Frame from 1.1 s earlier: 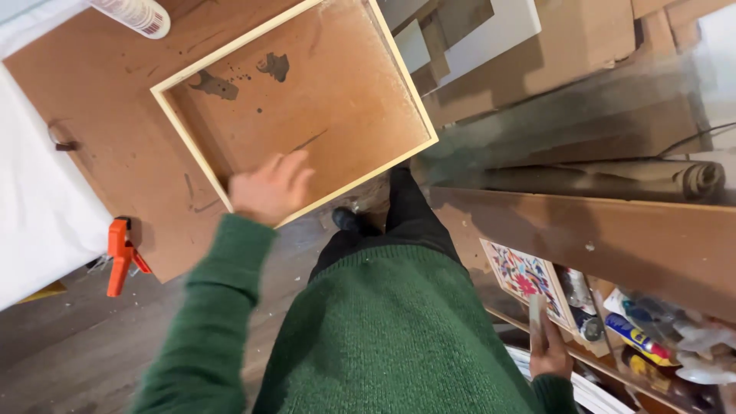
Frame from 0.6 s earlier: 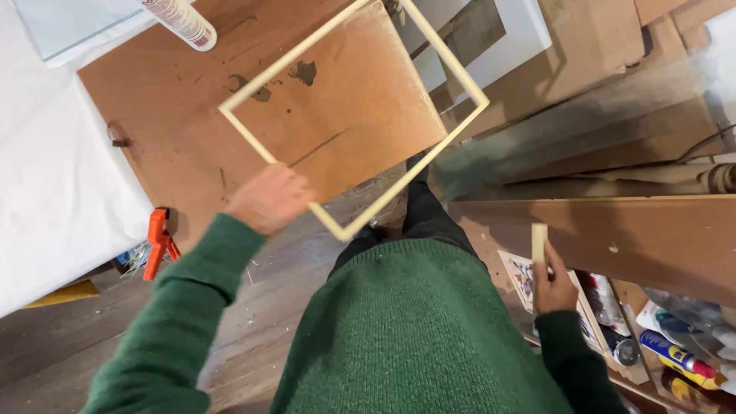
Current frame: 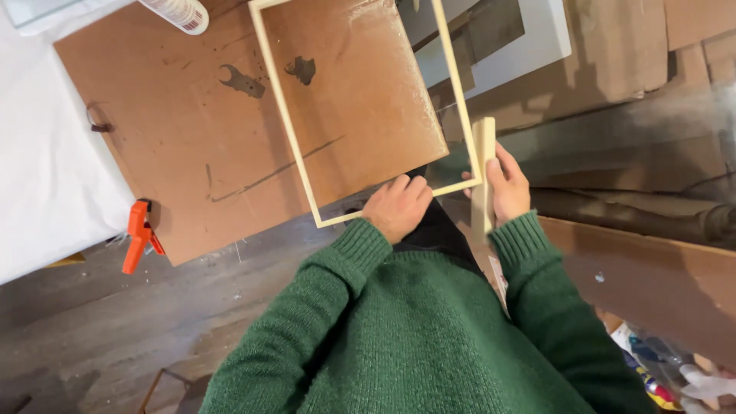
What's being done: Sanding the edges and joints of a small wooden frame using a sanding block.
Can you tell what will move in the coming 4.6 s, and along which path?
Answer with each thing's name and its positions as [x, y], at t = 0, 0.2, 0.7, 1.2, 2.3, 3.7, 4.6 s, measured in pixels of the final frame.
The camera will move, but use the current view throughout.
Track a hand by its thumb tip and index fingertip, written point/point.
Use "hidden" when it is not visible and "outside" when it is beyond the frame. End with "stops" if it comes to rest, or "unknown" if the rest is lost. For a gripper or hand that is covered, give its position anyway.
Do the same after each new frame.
light wooden frame: [366, 98] [341, 97] [343, 95] [353, 110] [344, 104] stops
pale sanding block: [483, 175] [475, 158] [467, 155] [459, 146] [437, 71] [425, 60] [438, 107]
left hand: [421, 203]/[422, 198] [415, 187]/[417, 176] [412, 197]/[383, 122] [407, 196]/[381, 118] [411, 201]/[385, 123] [407, 198]/[382, 120] [406, 198]/[378, 120]
right hand: [492, 160]/[489, 141] [477, 139]/[474, 122] [462, 145]/[453, 120] [454, 141]/[452, 111] [436, 63]/[432, 31] [427, 60]/[423, 29] [436, 126]/[428, 98]

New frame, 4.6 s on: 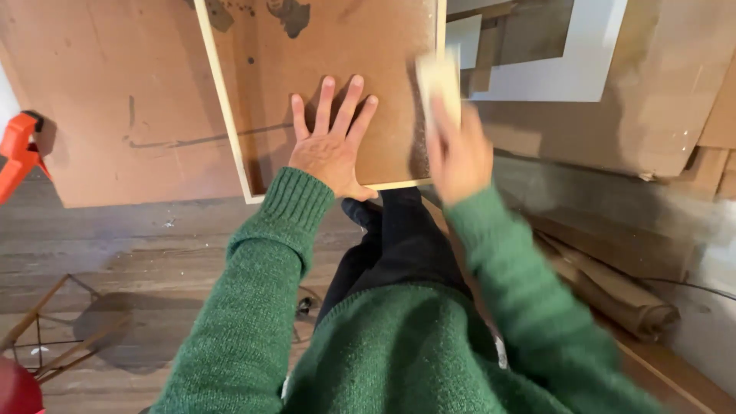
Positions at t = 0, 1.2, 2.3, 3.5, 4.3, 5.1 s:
pale sanding block: [442, 109] [447, 27] [439, 59] [443, 181] [442, 37] [444, 158]
right hand: [432, 131]/[435, 95] [441, 24]/[446, 5] [436, 81]/[437, 45] [434, 201]/[431, 173] outside [455, 138]/[439, 98]

